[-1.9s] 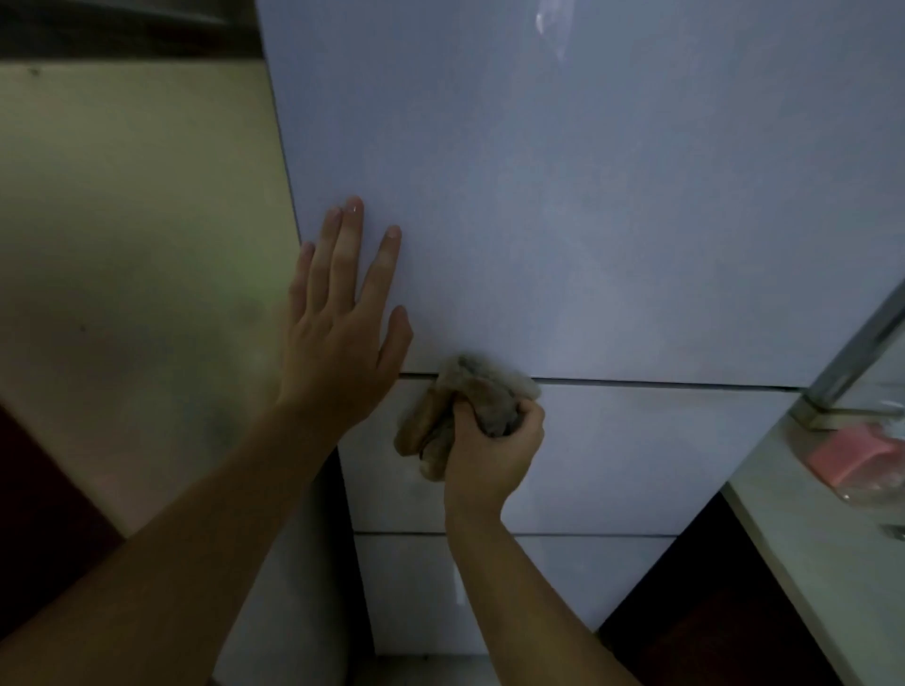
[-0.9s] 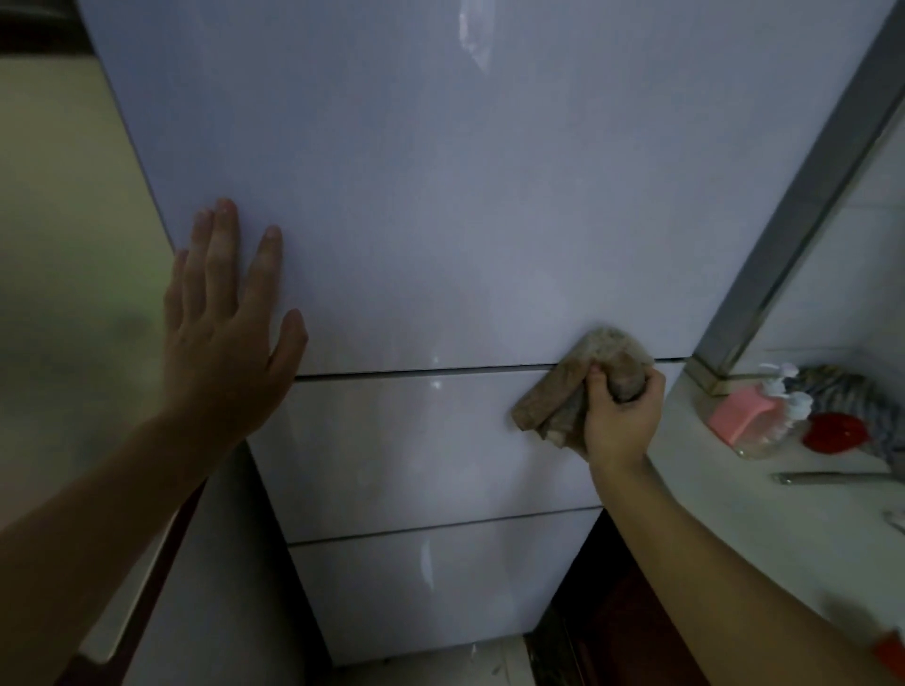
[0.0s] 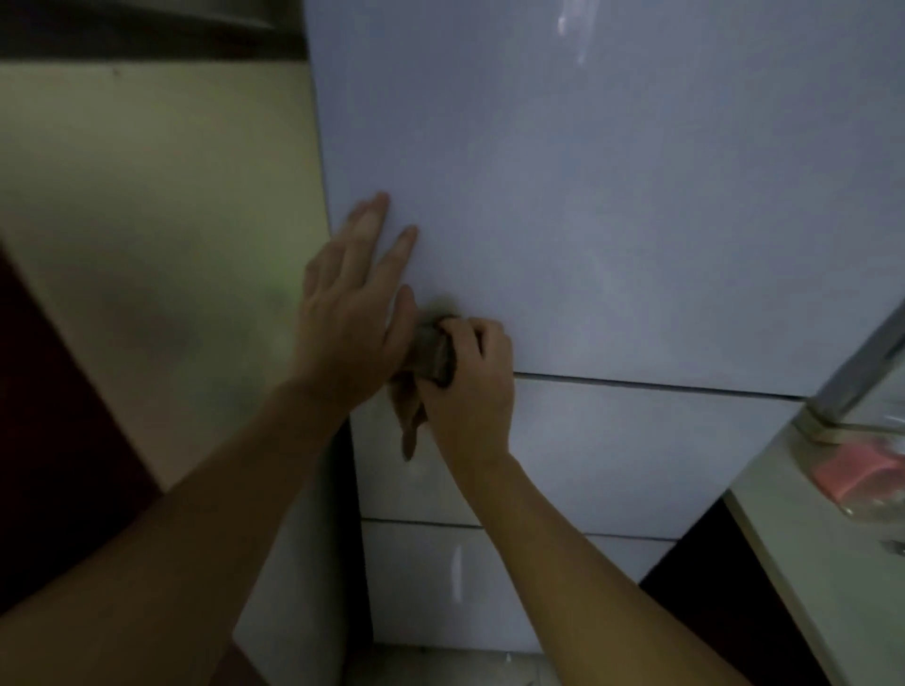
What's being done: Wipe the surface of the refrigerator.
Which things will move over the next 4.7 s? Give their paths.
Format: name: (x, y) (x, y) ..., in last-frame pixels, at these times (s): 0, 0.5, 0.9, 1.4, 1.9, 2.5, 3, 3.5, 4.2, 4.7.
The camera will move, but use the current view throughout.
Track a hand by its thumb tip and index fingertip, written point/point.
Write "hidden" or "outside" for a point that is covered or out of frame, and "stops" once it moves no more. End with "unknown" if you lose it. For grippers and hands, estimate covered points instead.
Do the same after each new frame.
gray-brown rag: (424, 362) (405, 393) (499, 286) (490, 141) outside (532, 214) outside outside (739, 248) outside
left hand: (398, 280)/(394, 224) (406, 284)/(402, 229) (412, 295)/(402, 228) (428, 290)/(410, 227) (419, 296)/(405, 225) (428, 302)/(407, 232) (481, 169)/(461, 83) (559, 52)/outside (559, 70)/outside (565, 61)/outside
right hand: (418, 362)/(442, 327) (403, 347)/(414, 321) (503, 287)/(533, 240) (497, 139)/(527, 62) outside (550, 186)/(544, 139) outside outside (756, 252)/(791, 182) outside

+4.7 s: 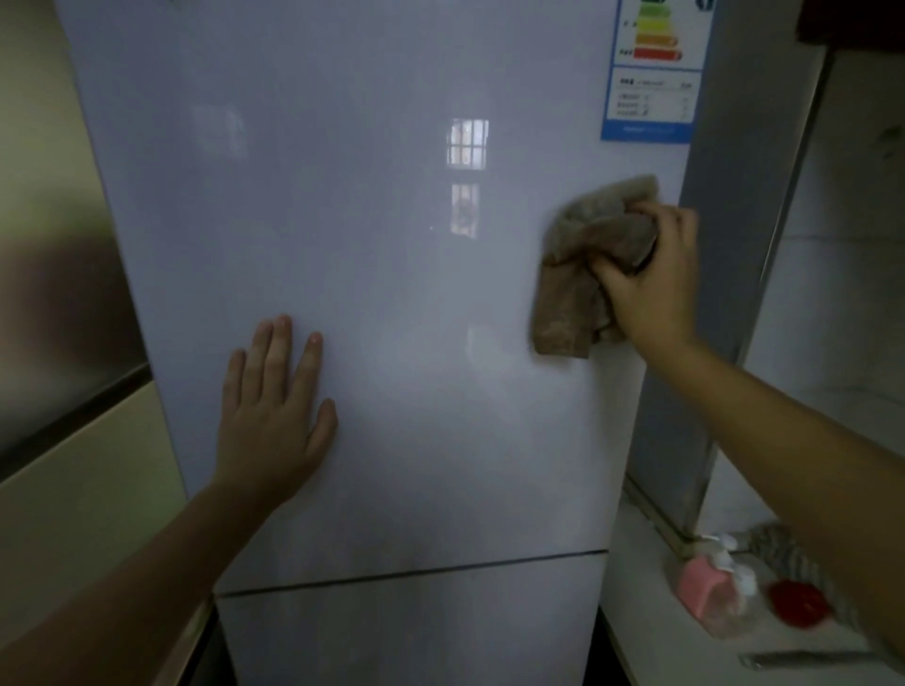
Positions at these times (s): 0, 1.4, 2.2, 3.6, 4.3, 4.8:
gray-brown rag: (591, 263) (523, 86) (58, 26) (240, 74) (171, 90) (373, 40)
left hand: (327, 398)/(303, 334) (274, 305)/(253, 252) (296, 324)/(270, 247) (285, 317)/(266, 245) (290, 319)/(267, 245) (281, 316)/(260, 247)
right hand: (586, 250)/(621, 214) (520, 68)/(562, 10) (33, 9)/outside (222, 32)/outside (154, 47)/(167, 5) outside

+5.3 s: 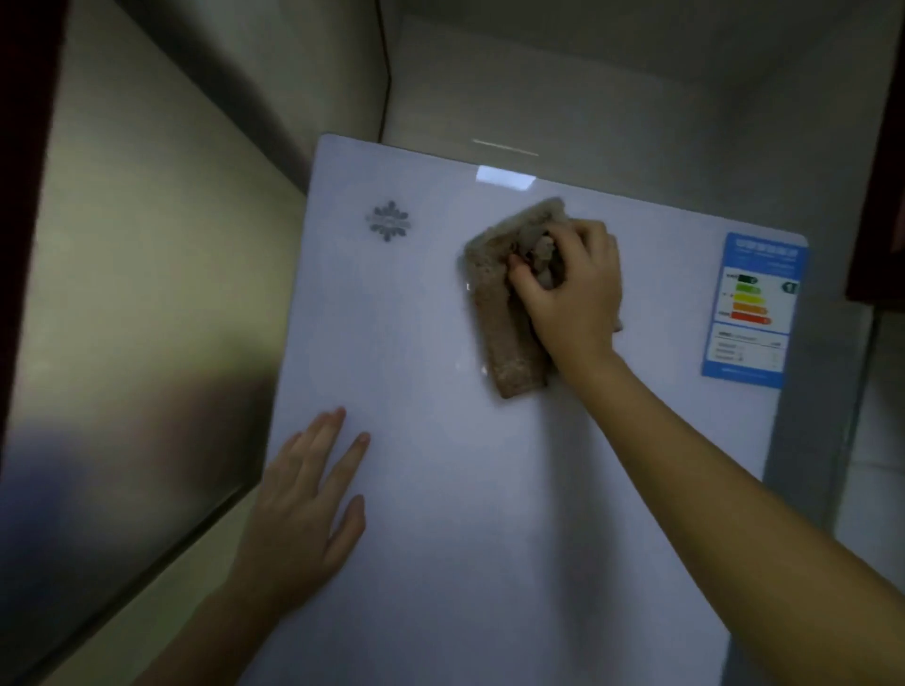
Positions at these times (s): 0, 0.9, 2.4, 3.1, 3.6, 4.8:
gray-brown rag: (512, 291) (571, 322) (358, 358) (670, 414) (355, 416) outside
left hand: (356, 491)/(356, 435) (340, 519)/(330, 457) (339, 517)/(334, 454) (340, 518)/(330, 451) (336, 521)/(329, 455) outside
right hand: (517, 259)/(537, 239) (580, 299)/(610, 246) (349, 339)/(357, 298) (677, 389)/(703, 361) (357, 400)/(368, 360) outside

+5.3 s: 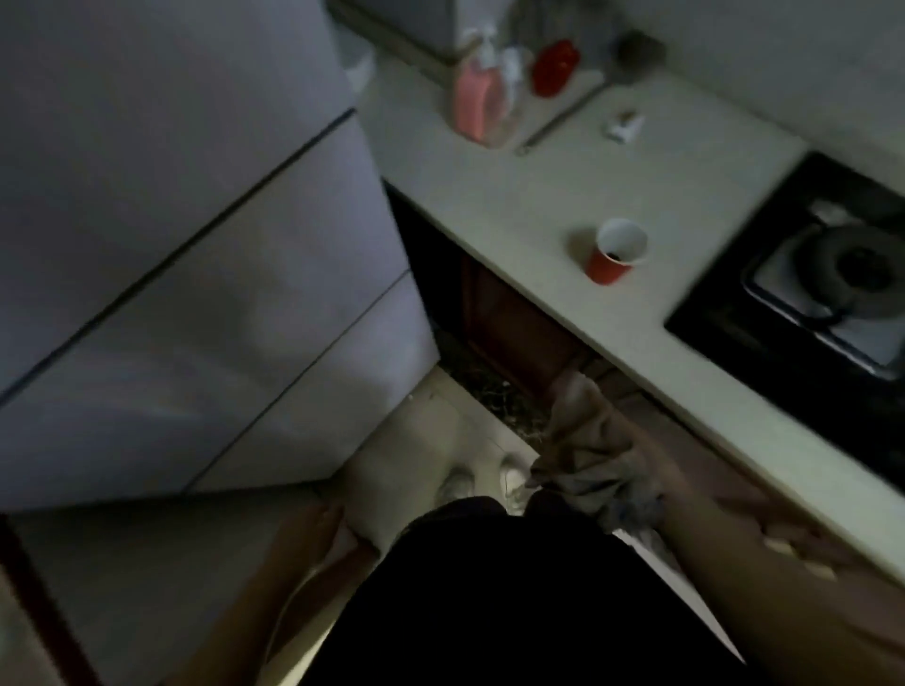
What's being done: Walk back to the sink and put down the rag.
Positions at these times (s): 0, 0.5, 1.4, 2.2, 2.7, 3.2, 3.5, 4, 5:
gray-brown rag: (551, 544) outside outside outside outside hidden hidden hidden hidden
left hand: (340, 508)/(337, 521) (493, 450)/(471, 461) outside/(802, 679) outside outside outside outside unknown

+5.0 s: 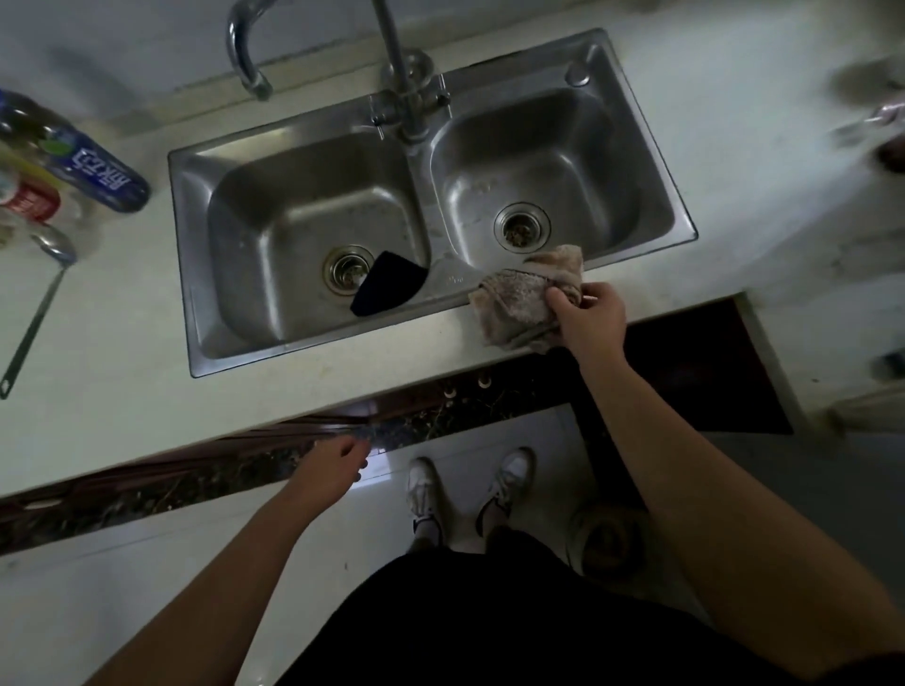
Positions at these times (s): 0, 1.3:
gray-brown rag: (526, 298) (657, 264)
left hand: (365, 444)/(366, 466) (432, 423)/(429, 445)
right hand: (548, 287)/(569, 294) (676, 280)/(697, 247)

